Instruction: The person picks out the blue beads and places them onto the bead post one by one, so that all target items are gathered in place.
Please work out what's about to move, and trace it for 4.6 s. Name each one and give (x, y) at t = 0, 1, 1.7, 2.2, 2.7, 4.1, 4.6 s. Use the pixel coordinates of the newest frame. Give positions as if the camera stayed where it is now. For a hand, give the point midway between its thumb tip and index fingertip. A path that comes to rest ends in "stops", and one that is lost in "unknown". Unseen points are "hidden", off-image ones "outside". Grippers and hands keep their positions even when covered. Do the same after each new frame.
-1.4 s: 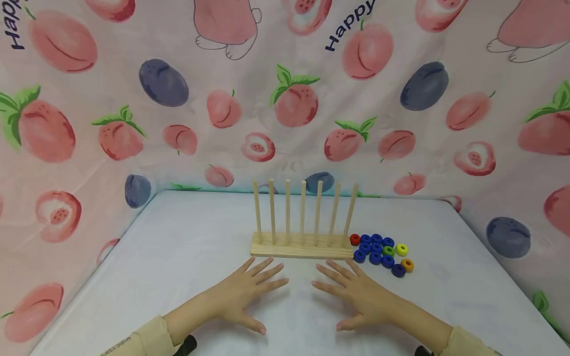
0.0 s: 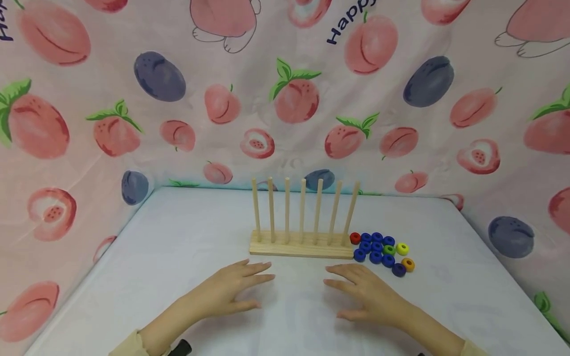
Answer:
left hand: (270, 291) (236, 243) (231, 232) (245, 237) (253, 237) (257, 241) (258, 241)
right hand: (330, 299) (360, 266) (379, 251) (387, 251) (388, 259) stops

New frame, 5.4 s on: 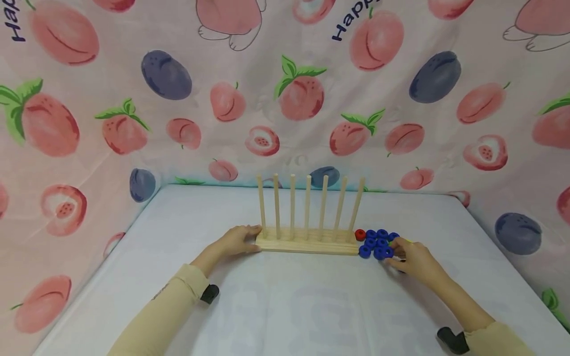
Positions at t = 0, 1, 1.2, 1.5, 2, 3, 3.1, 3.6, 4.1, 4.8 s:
blue bead: (389, 252) (359, 248) (354, 247) (346, 244) (335, 239) (308, 227) (307, 224) (293, 208) (284, 191) (279, 171)
right hand: (389, 257) (362, 251) (356, 250) (349, 246) (336, 241) (309, 229) (307, 226) (295, 210) (285, 193) (280, 173)

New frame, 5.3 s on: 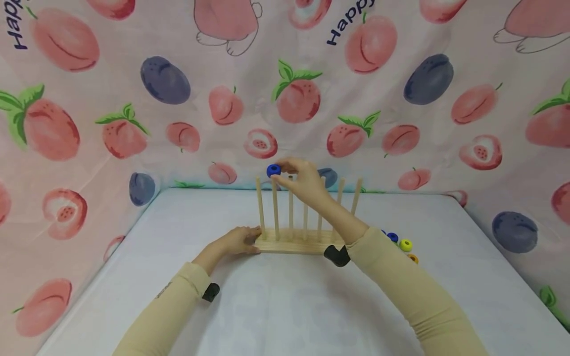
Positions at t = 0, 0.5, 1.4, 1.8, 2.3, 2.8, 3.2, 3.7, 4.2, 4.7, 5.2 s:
blue bead: (273, 171) (275, 172) (278, 237) stops
right hand: (274, 172) (275, 172) (276, 172) (276, 172) (280, 170) (286, 177) (295, 184) (309, 197) (327, 202) (346, 221) (361, 237)

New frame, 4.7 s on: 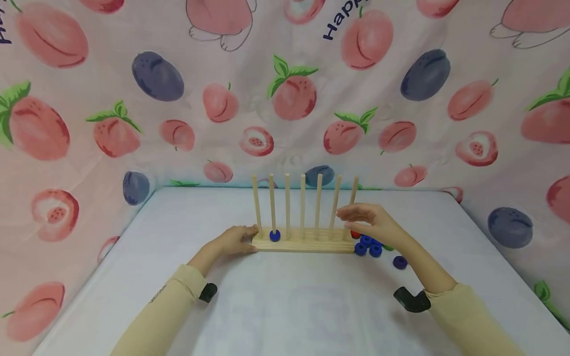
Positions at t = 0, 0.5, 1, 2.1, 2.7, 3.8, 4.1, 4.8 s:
blue bead: (376, 250) (376, 250) (376, 250) (376, 250) (372, 253) (369, 249) (360, 249) (336, 242)
right hand: (343, 219) (359, 235) (373, 242) (378, 250) (376, 254) (370, 251) (359, 250) (337, 242)

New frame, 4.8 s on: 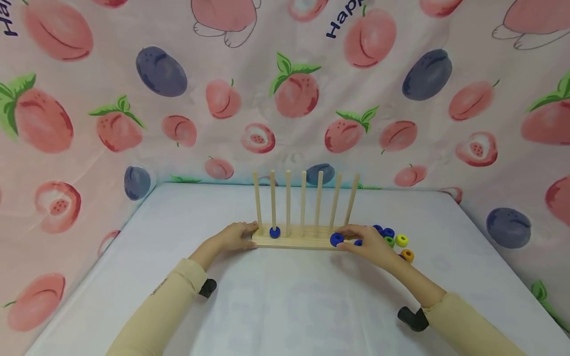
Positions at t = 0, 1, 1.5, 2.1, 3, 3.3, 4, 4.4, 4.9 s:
blue bead: (337, 239) (309, 239) (297, 234) (291, 214) (277, 188) (273, 180) (272, 166) stops
right hand: (337, 239) (309, 239) (298, 234) (292, 214) (280, 188) (276, 181) (274, 166) stops

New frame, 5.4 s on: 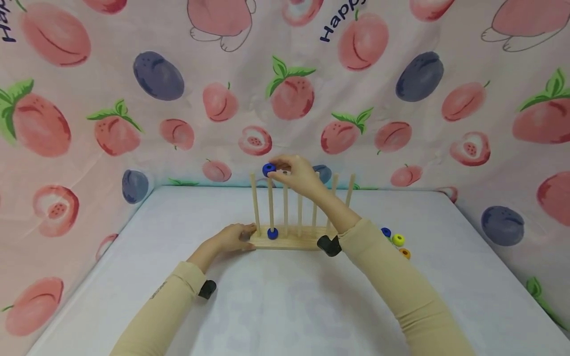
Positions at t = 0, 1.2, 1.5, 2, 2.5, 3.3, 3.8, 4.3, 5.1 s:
blue bead: (269, 169) (272, 228) stops
right hand: (270, 169) (280, 177) (296, 193) (327, 209) (358, 219) (387, 222) (389, 231) stops

